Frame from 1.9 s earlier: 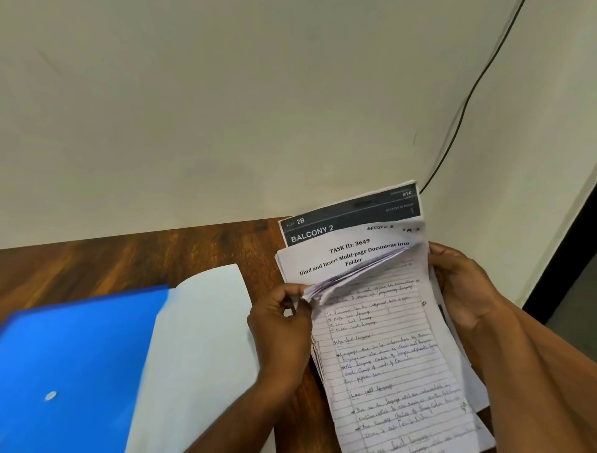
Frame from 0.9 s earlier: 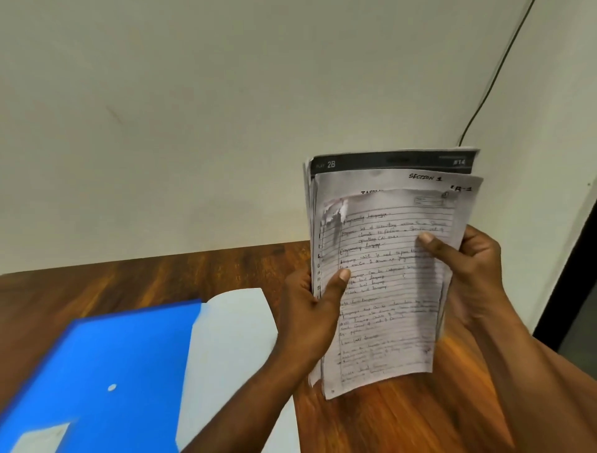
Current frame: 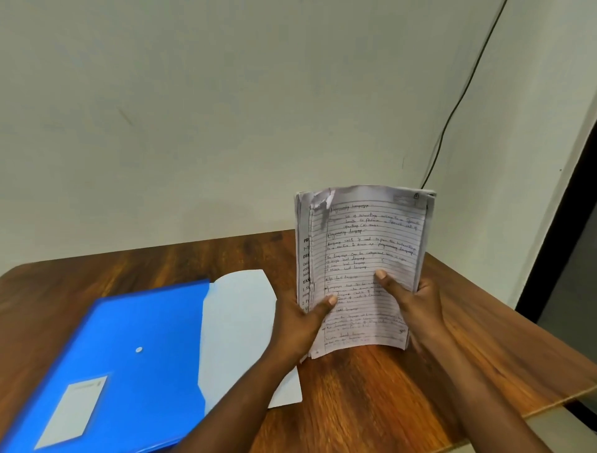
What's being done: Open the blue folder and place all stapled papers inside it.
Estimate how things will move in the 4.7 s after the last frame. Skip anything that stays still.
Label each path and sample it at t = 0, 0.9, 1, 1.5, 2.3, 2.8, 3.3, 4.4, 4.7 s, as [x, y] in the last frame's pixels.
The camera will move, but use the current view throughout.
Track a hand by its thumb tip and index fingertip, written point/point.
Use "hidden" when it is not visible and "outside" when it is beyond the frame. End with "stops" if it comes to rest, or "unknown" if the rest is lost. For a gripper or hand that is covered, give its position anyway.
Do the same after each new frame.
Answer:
stack of stapled papers: [359, 269] [360, 278] [363, 286] [377, 287] [374, 285] [362, 312] [352, 330] [269, 319] [270, 319]
blue plastic folder with white flap: [159, 353] [159, 353] [159, 353] [159, 353] [159, 353] hidden hidden [127, 366] [120, 365]
left hand: [335, 294]/[321, 279] [306, 263]/[315, 251] [304, 265]/[309, 250] [324, 294]/[312, 275] [322, 313]/[317, 292] [289, 317]/[297, 297] [273, 302]/[288, 289] [195, 334]/[181, 332] [181, 323]/[176, 317]
right hand: [378, 275]/[380, 270] [403, 266]/[399, 251] [407, 274]/[402, 261] [422, 290]/[428, 273] [416, 312]/[415, 294] [381, 274]/[395, 214] [367, 305]/[349, 296] [280, 307]/[272, 301] [281, 309]/[275, 301]

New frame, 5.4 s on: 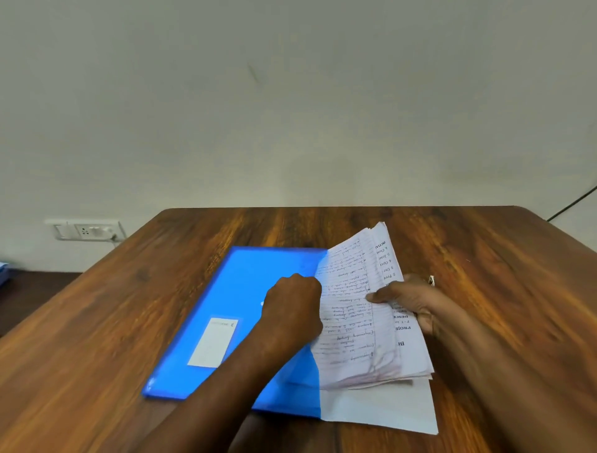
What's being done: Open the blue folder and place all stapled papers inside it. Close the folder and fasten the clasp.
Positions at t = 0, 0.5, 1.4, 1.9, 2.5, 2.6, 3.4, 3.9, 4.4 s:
stack of stapled papers: [359, 313] [346, 316] [306, 322] [308, 328] [290, 327] [290, 328] [277, 328] [269, 320] [297, 323]
blue plastic folder with white flap: [257, 322] [270, 324] [291, 326] [290, 329] [295, 330] [295, 330] [286, 326] [274, 312] [300, 318]
left hand: [308, 311]/[310, 298] [325, 321]/[333, 307] [227, 308]/[213, 305] [222, 312]/[211, 315] [222, 311]/[214, 320] [220, 312]/[210, 323] [258, 332]/[236, 308] [317, 381]/[263, 378] [366, 378]/[327, 374]
right hand: [372, 306]/[366, 293] [342, 313]/[342, 300] [340, 313]/[342, 310] [356, 318]/[357, 316] [340, 323]/[339, 323] [341, 322]/[338, 323] [387, 353]/[426, 340] [353, 314]/[374, 294] [340, 291]/[367, 269]

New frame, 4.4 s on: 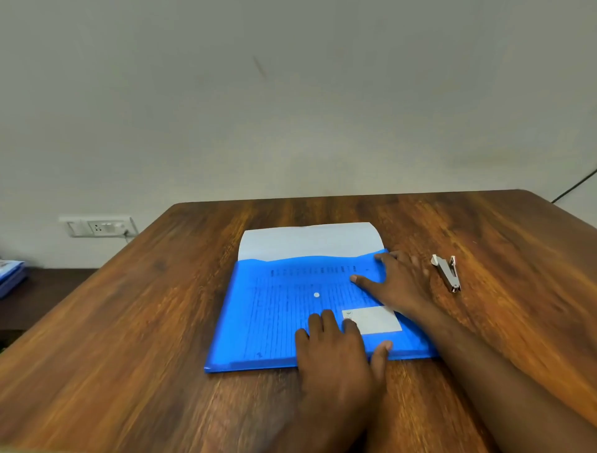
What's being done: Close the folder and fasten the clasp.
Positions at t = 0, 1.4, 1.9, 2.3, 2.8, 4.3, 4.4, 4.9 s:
left hand: [382, 349]/[344, 348] [251, 261]/[243, 241] [255, 256]/[253, 236] [264, 268]/[268, 249] [305, 283]/[313, 275] [300, 290]/[314, 286] [301, 293]/[313, 287] [319, 293]/[313, 286]
right hand: [352, 273]/[377, 252] [379, 250]/[382, 224] [392, 238]/[379, 231] [330, 255]/[330, 235] [325, 284]/[317, 277] [327, 291]/[316, 287] [327, 291]/[317, 288] [315, 291]/[321, 287]

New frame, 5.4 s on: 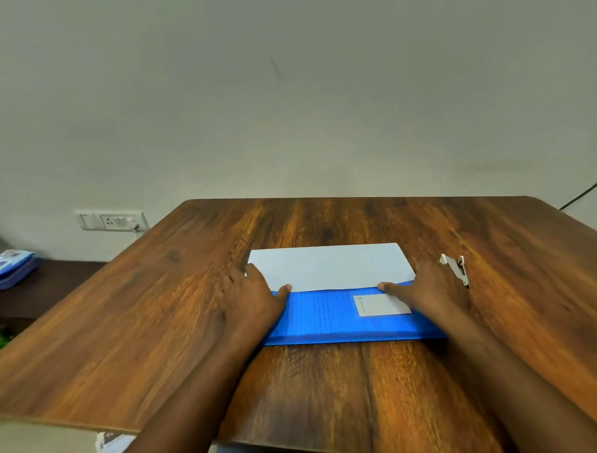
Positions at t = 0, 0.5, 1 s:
blue plastic folder with white flap: [334, 292] [346, 256] [354, 225]
left hand: [289, 284]/[250, 265] [308, 252]/[274, 239] [316, 214]/[295, 213]
right hand: [379, 284]/[414, 278] [390, 244]/[410, 239] [386, 220]/[408, 215]

